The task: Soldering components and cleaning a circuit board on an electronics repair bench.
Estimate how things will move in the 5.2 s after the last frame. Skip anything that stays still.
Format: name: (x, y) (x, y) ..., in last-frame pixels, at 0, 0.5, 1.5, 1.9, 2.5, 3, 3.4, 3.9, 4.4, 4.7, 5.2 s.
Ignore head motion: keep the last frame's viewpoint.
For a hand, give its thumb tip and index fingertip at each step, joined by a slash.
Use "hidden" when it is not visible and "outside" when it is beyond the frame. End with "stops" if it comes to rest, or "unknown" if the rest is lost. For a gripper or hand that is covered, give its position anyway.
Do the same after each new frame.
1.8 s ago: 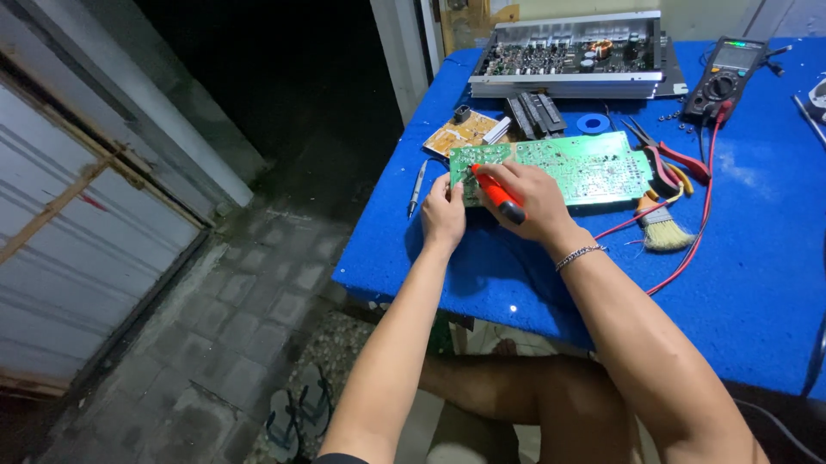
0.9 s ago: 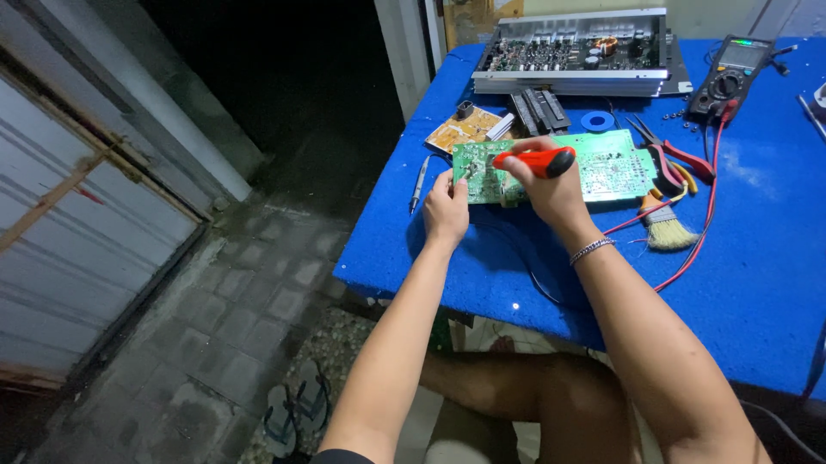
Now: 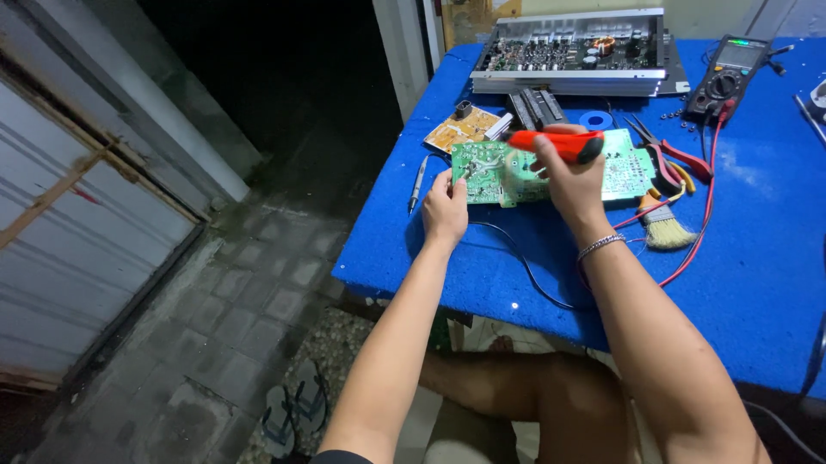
red utility knife: (552, 143) (551, 142) (566, 140) (541, 144) (582, 138) (578, 141) (554, 149) (556, 147) (564, 141) (541, 152) (545, 149)
right hand: (535, 138)/(547, 129) (532, 139)/(542, 132) (545, 134)/(561, 121) (526, 145)/(534, 133) (575, 128)/(577, 130) (569, 134)/(568, 132) (542, 142)/(542, 139) (545, 139)/(548, 134) (551, 135)/(556, 129) (527, 151)/(531, 142) (529, 149)/(533, 139)

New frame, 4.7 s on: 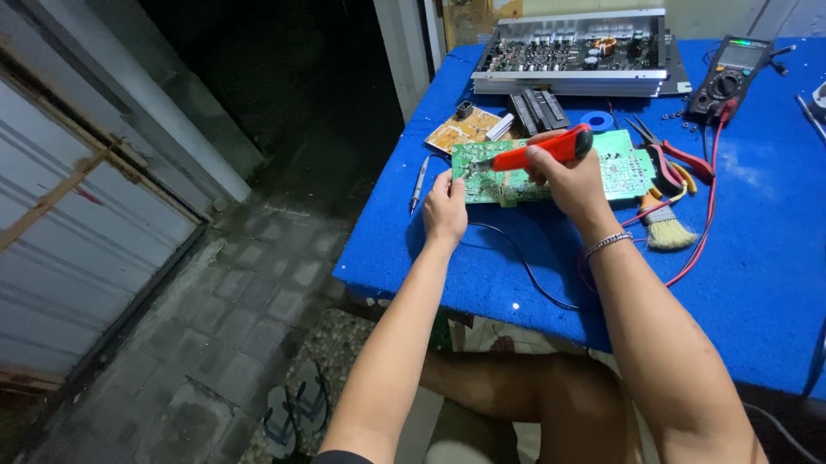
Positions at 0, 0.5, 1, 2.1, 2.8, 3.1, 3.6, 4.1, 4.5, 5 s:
red utility knife: (541, 151) (545, 148) (548, 146) (562, 134) (515, 149) (564, 139) (564, 143) (556, 152) (549, 156) (567, 156)
right hand: (527, 150)/(531, 141) (529, 148)/(533, 138) (532, 144)/(537, 136) (548, 132)/(559, 120) (506, 152)/(514, 135) (561, 136)/(559, 130) (565, 124)/(565, 130) (553, 132)/(556, 139) (546, 136)/(548, 139) (568, 134)/(572, 146)

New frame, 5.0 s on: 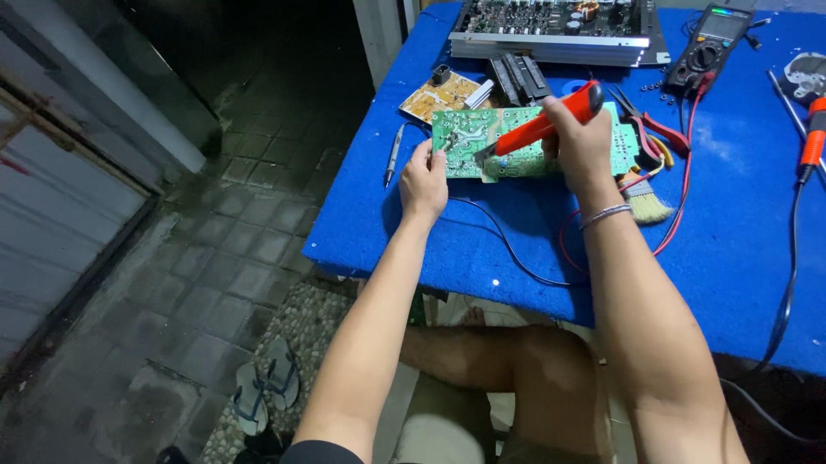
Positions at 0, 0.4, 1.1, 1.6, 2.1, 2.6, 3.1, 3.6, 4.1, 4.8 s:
large green and brown circuit board: (532, 143) (526, 145) (521, 140) (507, 145) (516, 142) (526, 142) (523, 143) (518, 142) (523, 144) (525, 144)
red utility knife: (546, 124) (642, 80) (656, 102) stops
orange-handled paintbrush: (640, 196) (640, 196) (642, 194) (632, 144) (478, 123) (471, 97) (476, 114) (503, 114) (493, 104) (456, 128)
left hand: (439, 153)/(437, 143) (437, 154)/(435, 141) (432, 149)/(433, 134) (421, 152)/(420, 139) (427, 154)/(427, 141) (428, 150)/(426, 139) (418, 149)/(429, 141) (421, 150)/(426, 137) (404, 133)/(430, 132) (424, 160)/(428, 154)
right hand: (548, 101)/(551, 114) (669, 75)/(632, 78) (637, 143)/(625, 138) (631, 126)/(645, 154) (463, 122)/(469, 120) (463, 89)/(460, 93) (466, 103)/(459, 124) (491, 99)/(494, 121) (493, 86)/(474, 113) (461, 109)/(446, 127)

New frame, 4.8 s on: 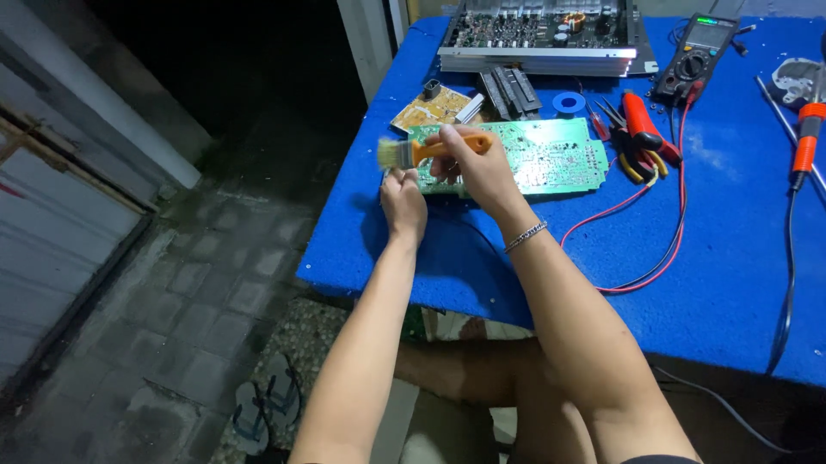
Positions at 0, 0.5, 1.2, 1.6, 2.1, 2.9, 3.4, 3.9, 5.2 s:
large green and brown circuit board: (510, 157) (503, 158) (502, 158) (492, 154) (494, 155) (528, 137) (527, 121) (525, 123) (482, 134)
orange-handled paintbrush: (434, 150) (482, 115) (666, 93) (670, 112) (680, 149) stops
left hand: (410, 175)/(415, 169) (417, 168)/(418, 156) (416, 172)/(416, 156) (405, 171)/(405, 154) (409, 172)/(409, 156) (438, 179)/(444, 173) (431, 174)/(429, 155) (424, 179)/(430, 152) (382, 169)/(389, 162)
right hand: (443, 126)/(429, 144) (510, 91)/(494, 111) (656, 104)/(625, 109) (676, 105)/(711, 112) (569, 127)/(596, 99) (635, 115)/(650, 100) (634, 112)/(636, 95) (637, 107)/(642, 94) (616, 104)/(610, 84)

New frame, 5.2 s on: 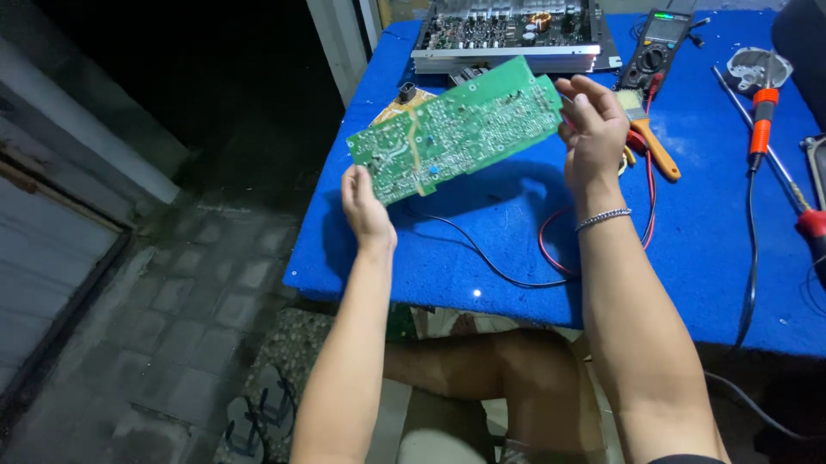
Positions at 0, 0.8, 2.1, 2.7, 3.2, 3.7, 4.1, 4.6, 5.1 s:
large green and brown circuit board: (457, 131) (441, 112) (404, 98) (420, 103) (429, 117) (428, 133) (431, 123) (416, 118) (413, 120)
red-handled needle-nose pliers: (631, 138) (589, 119) (549, 121) (472, 141) (476, 144) (479, 161) (480, 160) (477, 153) (480, 153)
left hand: (359, 171)/(366, 164) (350, 170)/(357, 172) (365, 176)/(375, 170) (374, 181)/(381, 176) (378, 174)/(390, 163) (386, 175)/(398, 166) (374, 177)/(388, 165) (372, 181)/(381, 172) (371, 183)/(378, 176)
right hand: (583, 96)/(576, 77) (592, 132)/(600, 110) (529, 128)/(550, 104) (466, 157)/(460, 123) (472, 157)/(472, 144) (473, 165)/(471, 166) (473, 167)/(477, 153) (472, 161)/(474, 148) (473, 161)/(476, 146)

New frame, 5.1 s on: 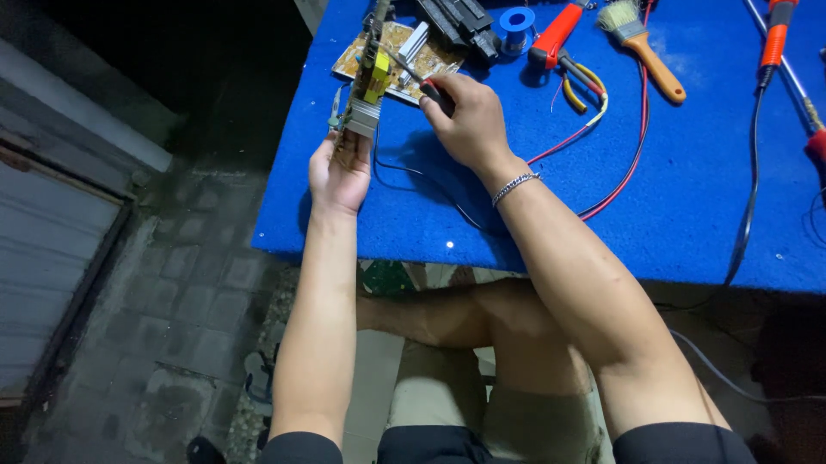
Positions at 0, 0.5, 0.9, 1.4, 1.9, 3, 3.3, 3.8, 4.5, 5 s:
large green and brown circuit board: (369, 58) (384, 59) (409, 51) (368, 99) (399, 121) (421, 62) (426, 65) (385, 63) (413, 56) (413, 63)
red-handled needle-nose pliers: (430, 90) (429, 92) (435, 98) (441, 109) (438, 129) (443, 133) (440, 124) (429, 115) (402, 108) (395, 105)
left hand: (332, 134)/(338, 126) (334, 128)/(348, 120) (332, 125)/(341, 127) (335, 116)/(356, 97) (350, 102)/(387, 101) (434, 96)/(441, 107) (429, 92)/(436, 100) (436, 110)/(438, 104) (414, 121)/(413, 116) (409, 111)/(406, 129)
right hand: (426, 99)/(429, 83) (426, 99)/(430, 89) (432, 109)/(436, 116) (435, 96)/(434, 114) (430, 108)/(427, 119) (453, 81)/(450, 119) (469, 87)/(468, 81) (388, 90)/(402, 37) (512, 32)/(508, 30) (515, 37)/(515, 26)

